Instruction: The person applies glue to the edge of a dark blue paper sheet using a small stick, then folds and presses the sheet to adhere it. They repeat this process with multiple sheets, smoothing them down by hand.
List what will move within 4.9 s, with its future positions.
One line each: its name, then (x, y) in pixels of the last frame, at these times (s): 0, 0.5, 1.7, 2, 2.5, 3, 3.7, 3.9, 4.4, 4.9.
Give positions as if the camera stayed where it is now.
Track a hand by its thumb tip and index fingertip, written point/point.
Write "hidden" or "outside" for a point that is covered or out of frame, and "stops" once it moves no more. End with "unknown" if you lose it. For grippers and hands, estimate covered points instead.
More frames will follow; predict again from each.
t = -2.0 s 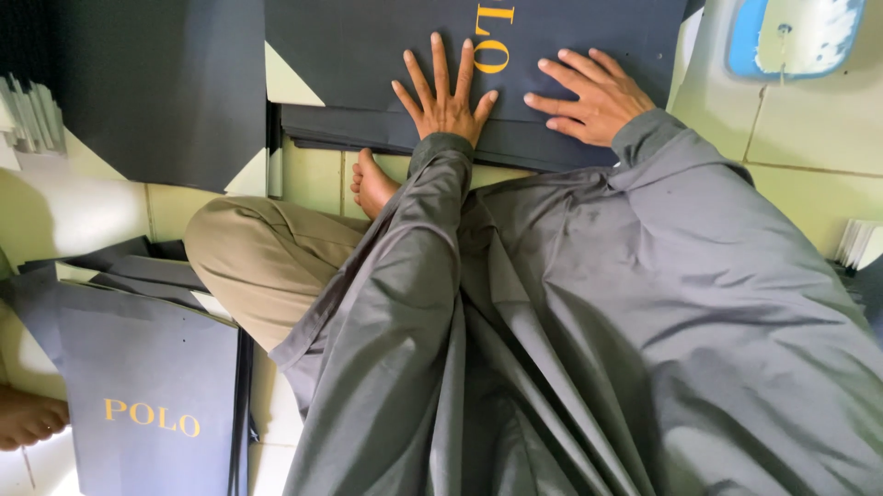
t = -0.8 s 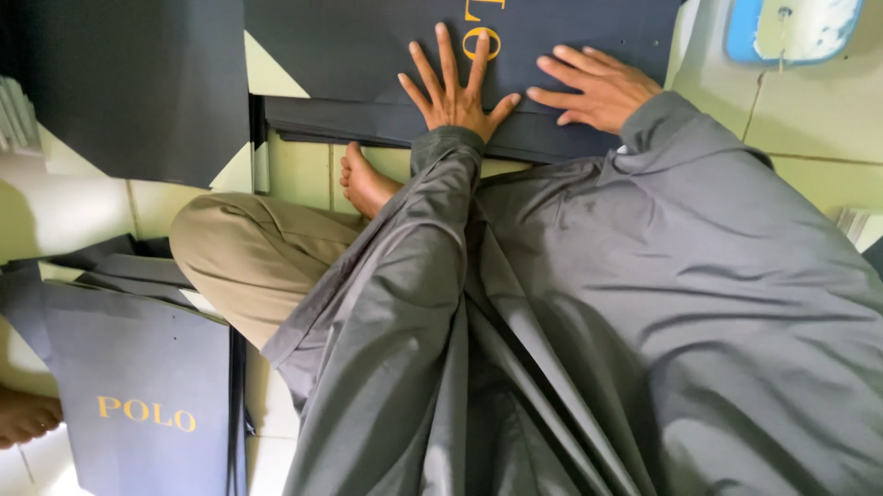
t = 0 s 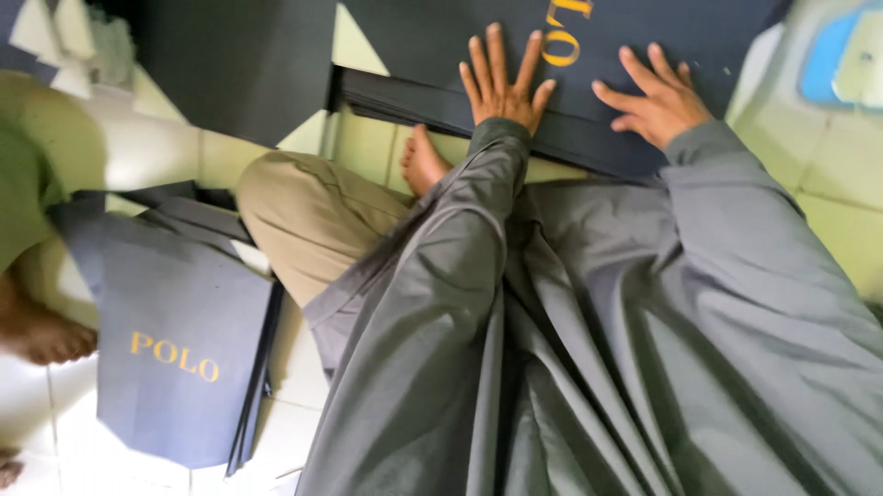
dark blue POLO paper sheet: (545, 62) (562, 51) (561, 29) (567, 4) (562, 31) (576, 33) outside stops
left hand: (555, 81)/(535, 34) (412, 56)/(363, 32) (419, 59)/(409, 19) (426, 64)/(407, 16) (425, 103)/(413, 52) outside outside outside outside outside
right hand: (625, 120)/(600, 85) (603, 118)/(591, 82) (427, 94)/(430, 96) (468, 96)/(459, 86) (494, 43)/(481, 16) outside outside outside outside outside

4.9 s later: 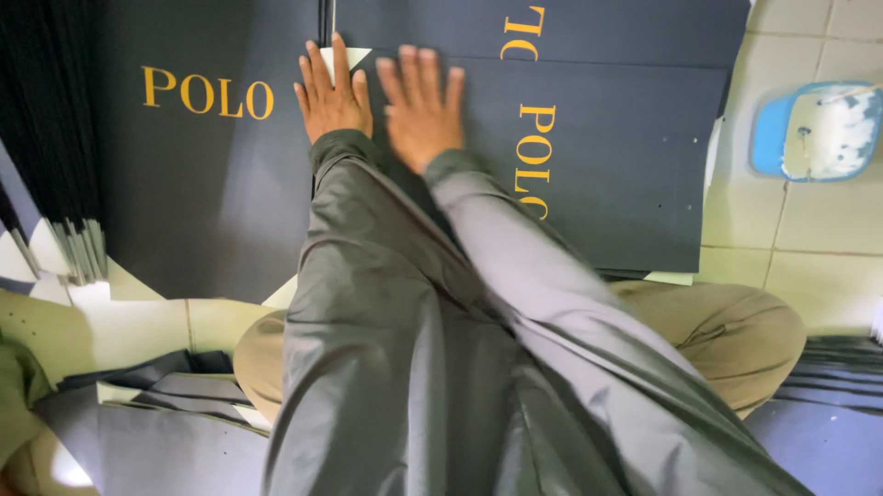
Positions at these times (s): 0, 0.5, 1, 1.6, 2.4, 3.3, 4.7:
dark blue POLO paper sheet: (531, 117) (534, 120) (531, 116) (535, 119) (536, 115) (280, 199) (212, 177)
dark blue POLO paper sheet: hidden hidden hidden hidden hidden (503, 221) (493, 186)
left hand: (358, 77)/(335, 40) (358, 78)/(334, 44) (365, 79)/(337, 40) (359, 78)/(341, 42) (345, 79)/(309, 53) (156, 273)/(128, 271) (239, 269)/(217, 257)
right hand: (395, 110)/(389, 65) (586, 110)/(598, 73) (578, 102)/(610, 59) (377, 101)/(369, 58) (645, 133)/(676, 100) (543, 59)/(568, 50) (497, 208)/(512, 153)

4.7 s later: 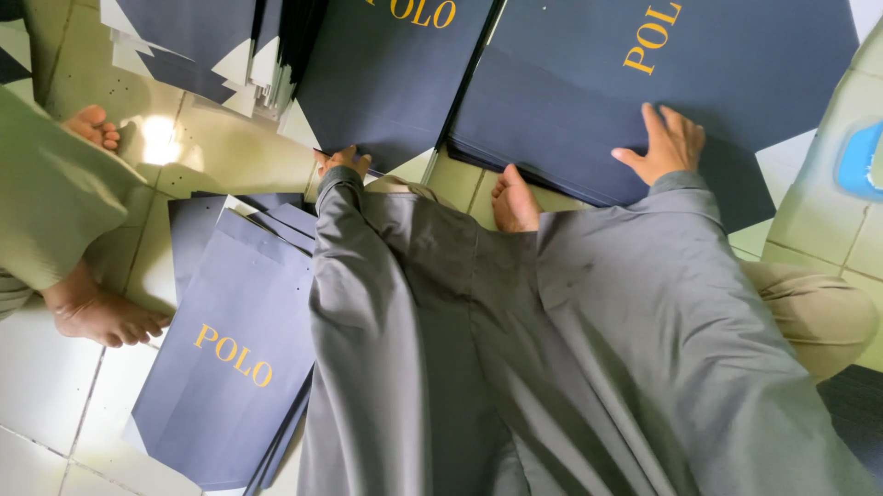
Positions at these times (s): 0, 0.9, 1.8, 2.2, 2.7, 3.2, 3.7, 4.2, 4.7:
dark blue POLO paper sheet: (642, 90) (631, 98) (638, 83) (641, 78) (640, 71) (646, 88) (640, 98) (641, 98) (651, 83)
left hand: (369, 154)/(354, 142) (565, 176)/(571, 135) (567, 182)/(573, 146) (568, 181)/(574, 146) (575, 183)/(579, 146) (575, 181)/(577, 145) (561, 121)/(565, 78) (562, 117)/(564, 80) (574, 65)/(573, 27)
right hand: (614, 148)/(642, 103) (633, 154)/(630, 126) (630, 115)/(617, 90) (627, 115)/(612, 82) (677, 45)/(648, 34) (623, 97)/(592, 81) (612, 109)/(592, 95) stops

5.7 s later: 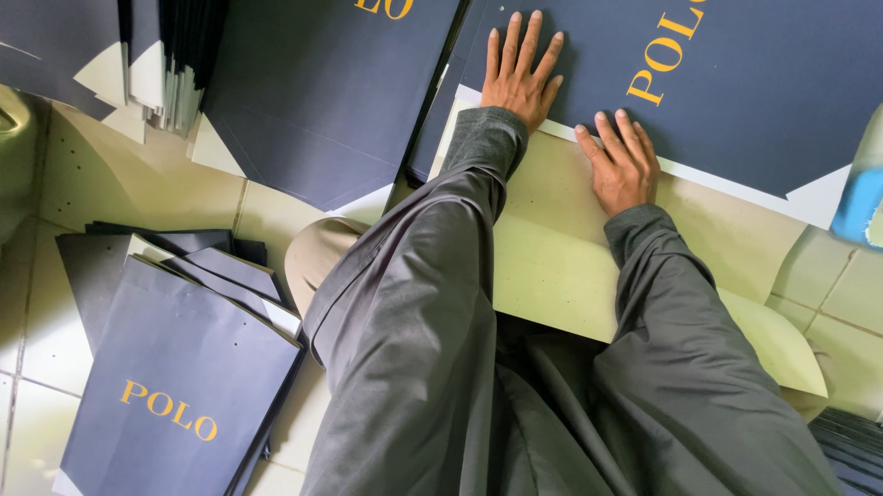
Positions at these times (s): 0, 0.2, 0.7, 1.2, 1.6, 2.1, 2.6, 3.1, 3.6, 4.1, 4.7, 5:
dark blue POLO paper sheet: (648, 145) (648, 145) (647, 143) (646, 141) (649, 131) (665, 95) (646, 108) (635, 107) (640, 107) (638, 135) (622, 134) (629, 132)
small glue stick: hidden hidden hidden hidden hidden hidden outside outside outside outside (882, 238) outside
left hand: (561, 77)/(561, 32) (562, 77)/(562, 32) (562, 76)/(561, 30) (561, 76)/(562, 30) (562, 77)/(564, 30) (553, 80)/(558, 32) (550, 78)/(555, 31) (550, 75)/(555, 29) (554, 75)/(558, 28) (560, 79)/(559, 32) (536, 139)/(535, 89) (530, 154)/(534, 103)
right hand: (602, 141)/(579, 130) (602, 140)/(579, 130) (600, 139)/(579, 129) (601, 140)/(579, 129) (581, 65)/(580, 28) unknown

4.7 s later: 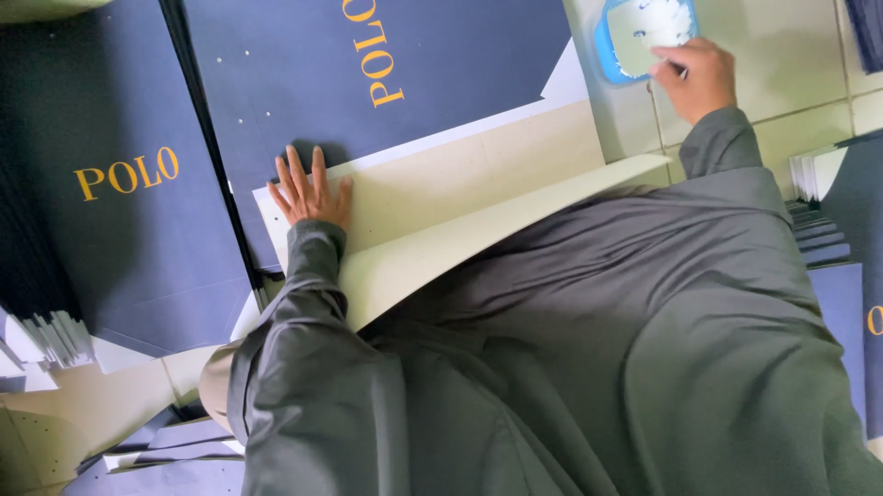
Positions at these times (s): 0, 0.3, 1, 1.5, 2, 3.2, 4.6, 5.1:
dark blue POLO paper sheet: (407, 131) (409, 126) (407, 124) (437, 127) (429, 128) (411, 145) (418, 135) (404, 145)
small glue stick: (669, 58) (669, 27) (625, 30) (330, 119) (318, 145) (350, 143) (330, 147) (278, 160)
left hand: (347, 180)/(316, 149) (351, 193)/(322, 159) (357, 191)/(326, 161) (370, 185)/(375, 155) (385, 179)/(380, 161) (281, 187)/(272, 178) (276, 187)/(279, 176) (251, 196)/(267, 183)
right hand: (655, 62)/(655, 46) (669, 27)/(666, 23) (639, 18)/(633, 21) (308, 117)/(307, 121) (290, 147)/(291, 154) (338, 149)/(335, 149) (308, 149)/(303, 153) (255, 163)/(251, 167)

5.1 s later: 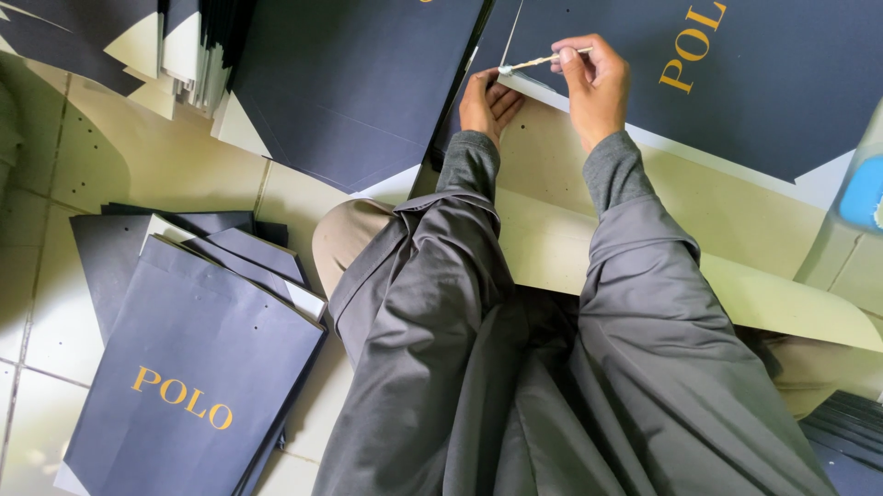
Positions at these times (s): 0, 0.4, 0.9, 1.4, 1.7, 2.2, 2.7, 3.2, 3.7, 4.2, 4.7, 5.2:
small glue stick: (545, 59) (582, 79) (547, 65) (571, 59) (555, 61) (580, 78) (593, 94) (625, 107) (585, 86) (645, 114) (583, 95) (642, 125)
right hand: (566, 50)/(555, 50) (606, 69)/(595, 68) (565, 54)/(554, 57) (594, 51)/(584, 50) (576, 55)/(565, 54) (606, 71)/(594, 68) (617, 88)/(606, 84) (649, 102)/(638, 98) (607, 83)/(596, 79) (667, 112)/(654, 108) (606, 93)/(594, 89) (661, 130)/(660, 125)

